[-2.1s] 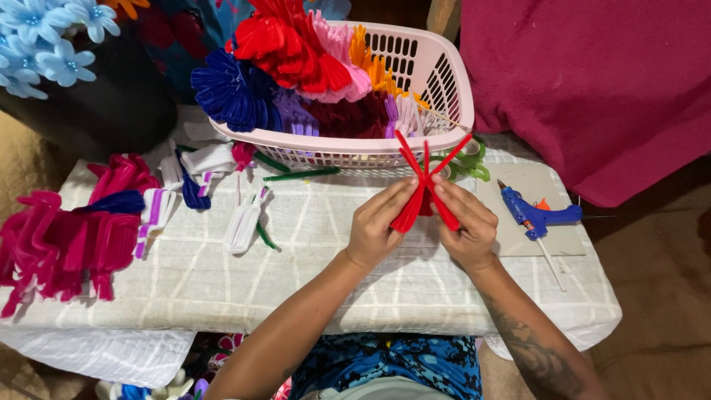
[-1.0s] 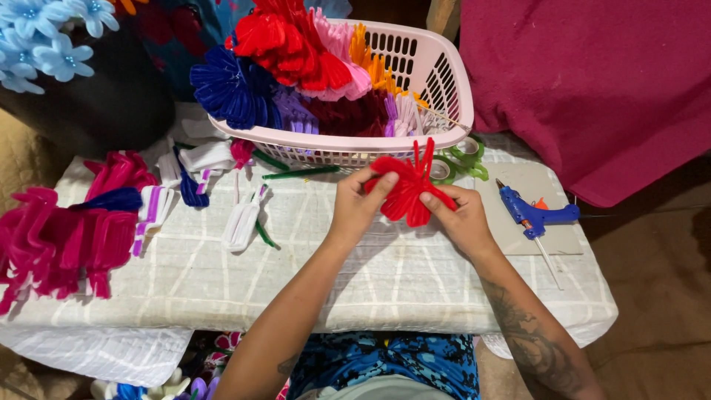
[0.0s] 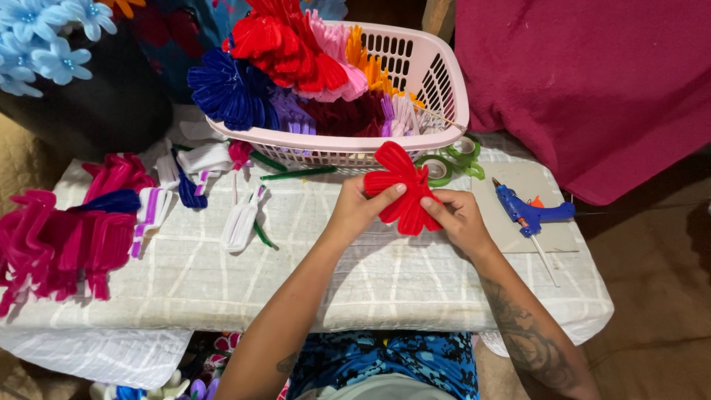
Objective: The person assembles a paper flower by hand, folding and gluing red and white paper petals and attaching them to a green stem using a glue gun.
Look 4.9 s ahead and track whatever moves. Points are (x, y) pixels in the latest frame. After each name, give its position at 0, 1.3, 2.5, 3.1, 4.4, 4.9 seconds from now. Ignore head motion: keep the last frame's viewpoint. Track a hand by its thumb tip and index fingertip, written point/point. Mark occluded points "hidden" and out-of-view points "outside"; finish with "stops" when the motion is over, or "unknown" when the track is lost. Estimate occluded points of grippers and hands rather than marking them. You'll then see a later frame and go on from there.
red pipe-cleaner flower: (404, 191) (416, 208) (407, 204) (410, 203) stops
left hand: (410, 187)/(404, 185) (419, 214)/(413, 206) (415, 198)/(409, 188) (415, 200)/(408, 193) stops
right hand: (419, 194)/(415, 213) (436, 194)/(423, 205) (425, 193)/(418, 194) (418, 197)/(414, 186) (417, 197)/(416, 191) (426, 191)/(422, 187)

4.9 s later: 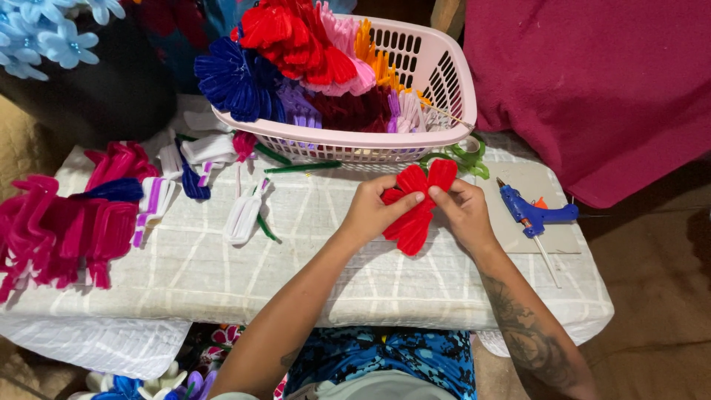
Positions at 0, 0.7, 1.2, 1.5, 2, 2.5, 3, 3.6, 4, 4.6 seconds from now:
left hand: (422, 200)/(417, 193) (417, 197)/(406, 178) (421, 191)/(418, 185) (418, 193)/(414, 189) (421, 197)/(420, 192) (412, 178)/(410, 178) (417, 191)/(413, 183) (417, 189)/(415, 183) (412, 182)/(409, 179) (410, 178)/(407, 172)
right hand: (431, 189)/(427, 185) (428, 191)/(430, 188) (425, 191)/(425, 190) (423, 194)/(422, 194) (428, 198)/(427, 199) (443, 183)/(438, 183) (420, 194)/(419, 192) (424, 195)/(424, 196) (429, 194)/(428, 195) (461, 175)/(460, 186)

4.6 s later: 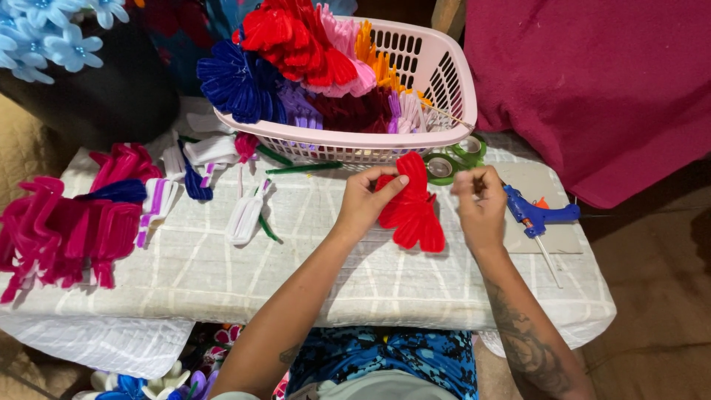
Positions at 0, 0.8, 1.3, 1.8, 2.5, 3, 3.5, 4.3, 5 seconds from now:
red pipe-cleaner flower: (412, 206) (422, 196) (419, 197) (426, 193) (413, 196) (413, 200) (399, 209) (392, 216) (389, 215)
left hand: (412, 177)/(409, 171) (422, 195)/(417, 178) (419, 194)/(415, 176) (424, 200)/(420, 178) (418, 195)/(410, 180) (418, 191)/(414, 180) (393, 167)/(400, 192) (393, 167)/(397, 197) (385, 164)/(392, 193)
right hand: (463, 174)/(462, 185) (431, 191)/(435, 188) (428, 191)/(432, 188) (439, 186)/(441, 186) (427, 198)/(426, 195) (420, 219)/(427, 201) (394, 232)/(398, 222) (401, 217)/(400, 210) (404, 216)/(401, 206)

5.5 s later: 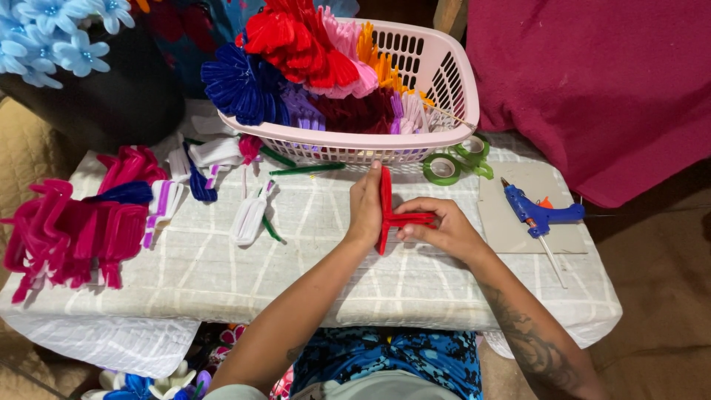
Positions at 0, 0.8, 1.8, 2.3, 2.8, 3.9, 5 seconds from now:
red pipe-cleaner flower: (389, 213) (390, 218) (386, 219) (386, 219) (386, 217) (412, 198) (372, 129)
left hand: (380, 164)/(390, 193) (371, 171)/(398, 172) (373, 169)/(403, 185) (371, 167)/(400, 188) (375, 169)/(402, 189) (414, 192)/(404, 164) (363, 142)/(346, 123)
right hand: (401, 230)/(397, 213) (392, 236)/(395, 225) (392, 238)/(395, 217) (396, 224)/(396, 213) (391, 236)/(393, 225) (427, 196)/(429, 180) (491, 162)/(470, 161)

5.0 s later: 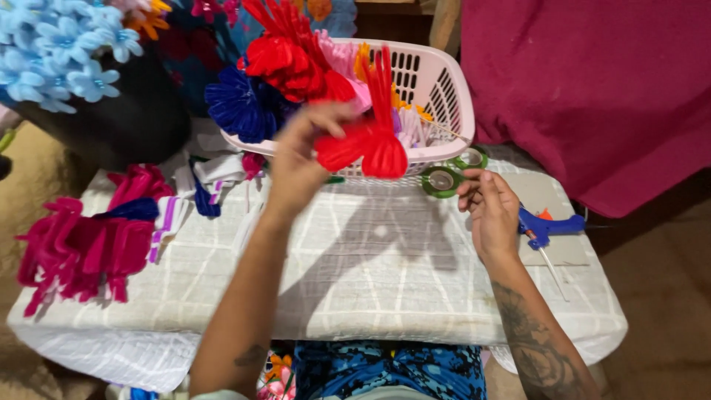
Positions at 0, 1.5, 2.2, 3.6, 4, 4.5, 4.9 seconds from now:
red pipe-cleaner flower: (369, 142) (306, 20) (295, 43) (284, 56) stops
white petal bunch with purple tip: (247, 228) (247, 228) (247, 228) (262, 214) (253, 225) stops
left hand: (360, 155)/(343, 137) (300, 19)/(307, 28) (303, 49)/(283, 40) (269, 209)/(258, 196) (224, 189)/(220, 151) (239, 177)/(233, 159) (235, 179)/(224, 176)
right hand: (488, 172)/(468, 171) (460, 184)/(451, 182) (451, 189)/(443, 185) (433, 392)/(420, 390) (435, 273)/(427, 269) (429, 217)/(413, 189) (432, 210)/(415, 185)

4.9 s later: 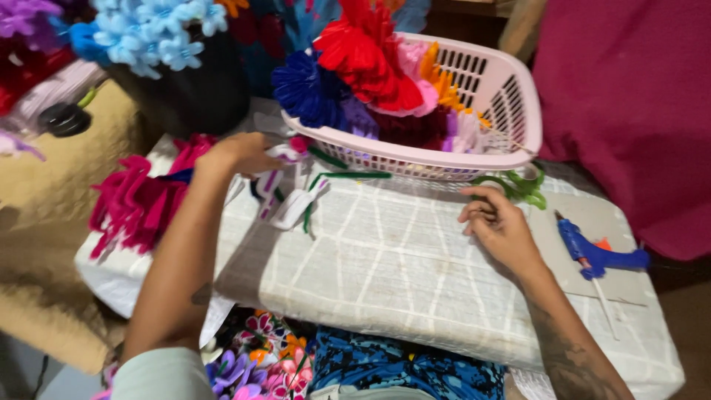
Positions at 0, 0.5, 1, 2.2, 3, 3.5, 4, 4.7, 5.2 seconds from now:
white petal bunch with purple tip: (297, 207) (297, 207) (297, 207) (297, 207) (297, 184) (265, 174) (427, 231) (414, 249) (414, 249)
folded white petal with purple stripe: (278, 161) (296, 185) (296, 185) (296, 185) (294, 177) (265, 167) (430, 219) (431, 234) (431, 234)
plain white petal: (267, 122) (267, 122) (267, 122) (267, 122) (267, 122) (267, 122) (267, 122) (272, 117) (259, 108)
left hand: (285, 161)/(275, 157) (244, 163)/(217, 131) (174, 171)/(130, 140) (307, 160)/(280, 156) (290, 205)/(293, 165) (262, 207)/(260, 166) (402, 256)/(420, 213) (280, 134)/(275, 105) (250, 117)/(247, 113)
right hand: (477, 220)/(463, 192) (479, 219)/(467, 200) (472, 219)/(459, 201) (467, 229)/(451, 209) (467, 229)/(450, 211) (467, 231)/(450, 215) (472, 224)/(455, 209) (472, 225)/(460, 209) (473, 226)/(461, 210)

